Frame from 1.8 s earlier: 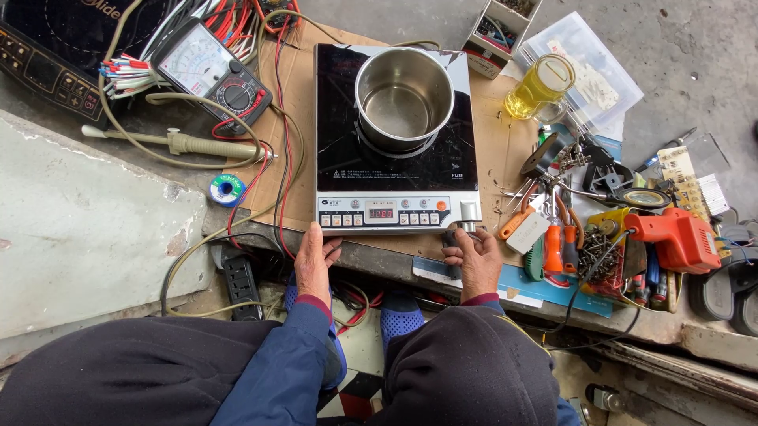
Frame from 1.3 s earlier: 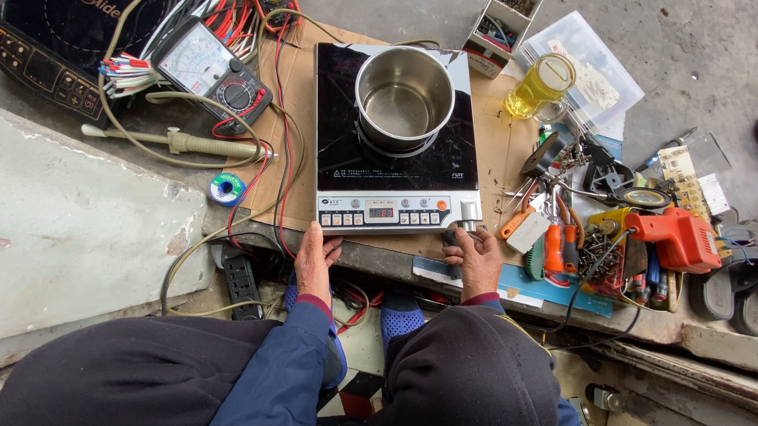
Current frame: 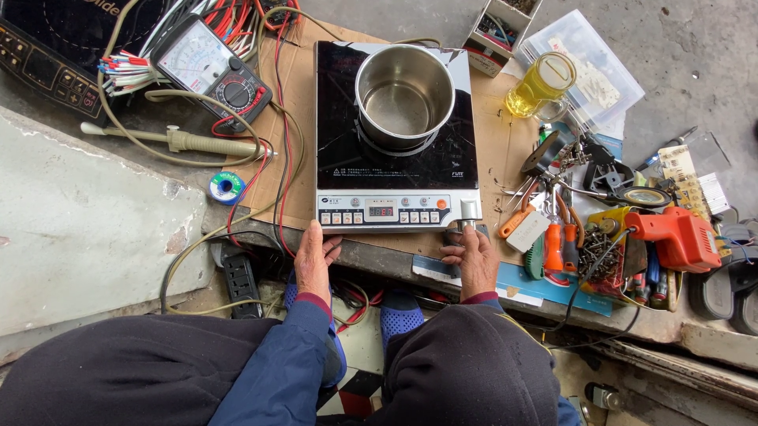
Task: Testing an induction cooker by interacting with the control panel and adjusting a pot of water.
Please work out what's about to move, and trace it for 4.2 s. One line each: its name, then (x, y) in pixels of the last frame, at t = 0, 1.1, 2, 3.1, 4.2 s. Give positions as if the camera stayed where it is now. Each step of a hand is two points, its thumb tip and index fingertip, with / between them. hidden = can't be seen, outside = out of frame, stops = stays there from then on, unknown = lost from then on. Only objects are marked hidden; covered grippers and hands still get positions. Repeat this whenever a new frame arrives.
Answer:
right hand: (469, 225)/(463, 226) (421, 249)/(425, 243) (416, 249)/(419, 245) (467, 228)/(473, 230) (464, 227)/(474, 229)

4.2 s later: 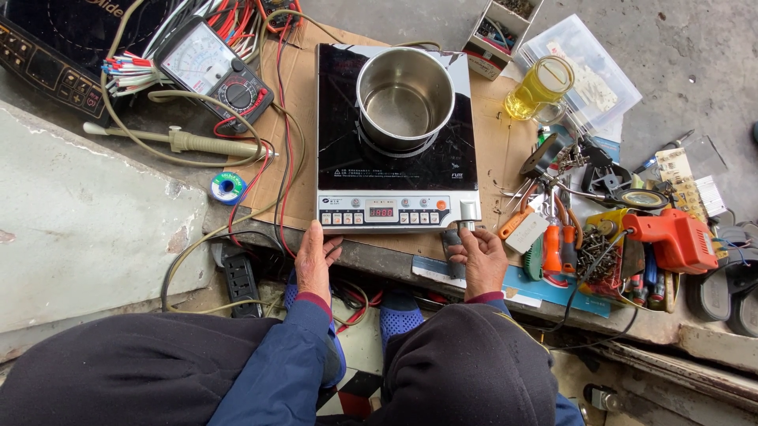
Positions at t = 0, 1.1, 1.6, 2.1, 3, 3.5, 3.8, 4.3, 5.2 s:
left hand: (316, 224)/(321, 220) (315, 225)/(320, 221) (316, 225)/(319, 222) (315, 229)/(317, 221) (341, 120)/(337, 112) (360, 81)/(356, 68) (358, 81)/(360, 70) (351, 78)/(357, 69) (350, 77)/(355, 67)
right hand: (463, 228)/(473, 229) (410, 271)/(414, 259) (415, 272)/(415, 261) (415, 275)/(414, 265) (467, 195)/(452, 199) (455, 94)/(453, 97) (455, 96)/(453, 99) (456, 105)/(450, 108) (458, 108)/(447, 115)

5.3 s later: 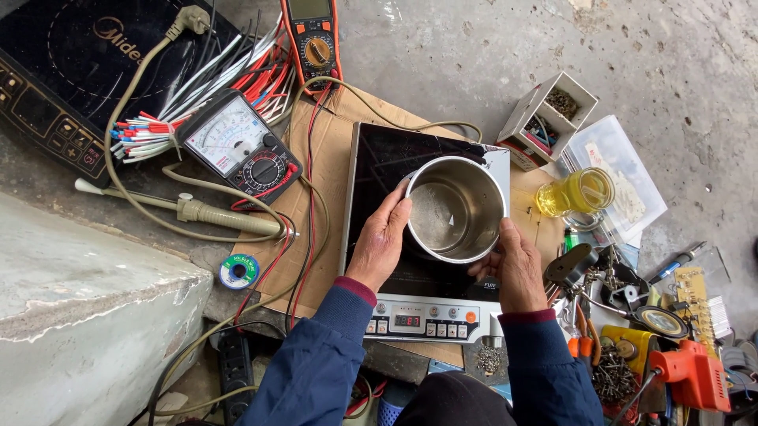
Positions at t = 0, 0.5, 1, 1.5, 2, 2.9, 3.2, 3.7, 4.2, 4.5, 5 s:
left hand: (407, 198)/(409, 177) (408, 199)/(409, 179) (407, 200)/(409, 181) (408, 200)/(409, 181) (407, 201)/(409, 181) (408, 200)/(410, 182) (409, 201)/(410, 182) (407, 209)/(401, 193) (330, 334)/(312, 313) (338, 330)/(332, 315) (334, 321)/(328, 306)
right hand: (506, 226)/(490, 223) (505, 225)/(489, 223) (504, 224)/(489, 222) (504, 223)/(489, 221) (505, 223)/(489, 222) (504, 222)/(483, 228) (504, 221)/(482, 227) (507, 229)/(487, 229) (503, 358)/(490, 364) (454, 371)/(457, 354) (440, 388)/(436, 373)

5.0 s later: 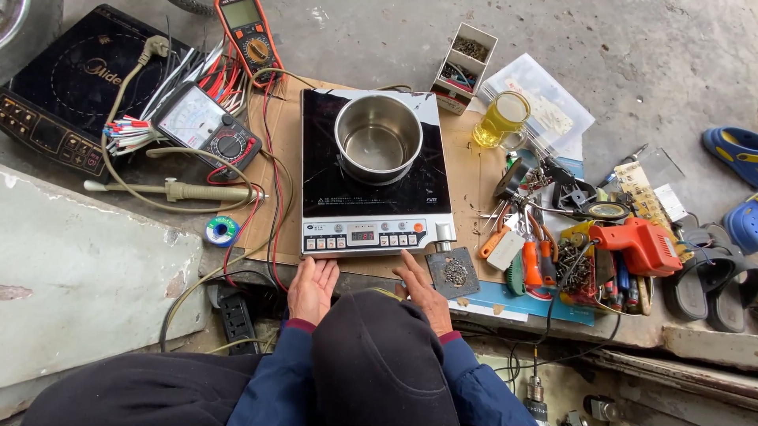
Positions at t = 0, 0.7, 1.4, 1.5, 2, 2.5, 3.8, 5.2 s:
left hand: (309, 260)/(307, 256) (369, 291)/(376, 267) (379, 307)/(370, 268) stops
right hand: (400, 285)/(393, 272) (402, 285)/(397, 273) (404, 289)/(396, 278) (402, 288)/(393, 277) (401, 281)/(394, 270) (401, 280)/(394, 270) (401, 279)/(396, 273) (440, 249)/(441, 255)

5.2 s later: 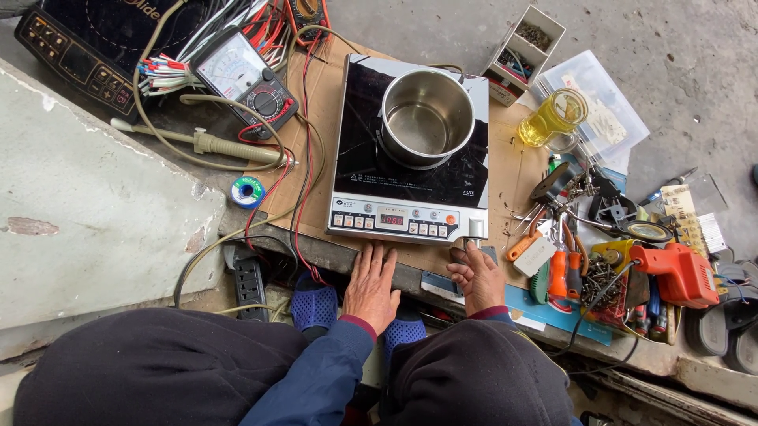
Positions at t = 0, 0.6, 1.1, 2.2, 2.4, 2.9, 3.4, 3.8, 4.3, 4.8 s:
right hand: (471, 243)/(469, 249) (469, 243)/(469, 248) (471, 243)/(471, 247) (443, 265)/(441, 265) (444, 263)/(441, 263) (477, 244)/(460, 248) (470, 244)/(467, 247) (471, 243)/(465, 247) (471, 243)/(467, 247) (452, 254)/(449, 255)

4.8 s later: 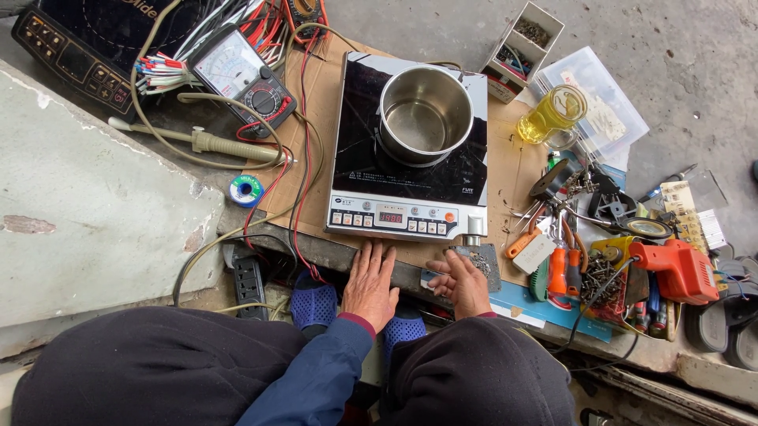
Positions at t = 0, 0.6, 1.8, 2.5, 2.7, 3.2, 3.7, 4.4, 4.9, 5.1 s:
right hand: (451, 252)/(449, 253) (432, 266)/(435, 252) stops

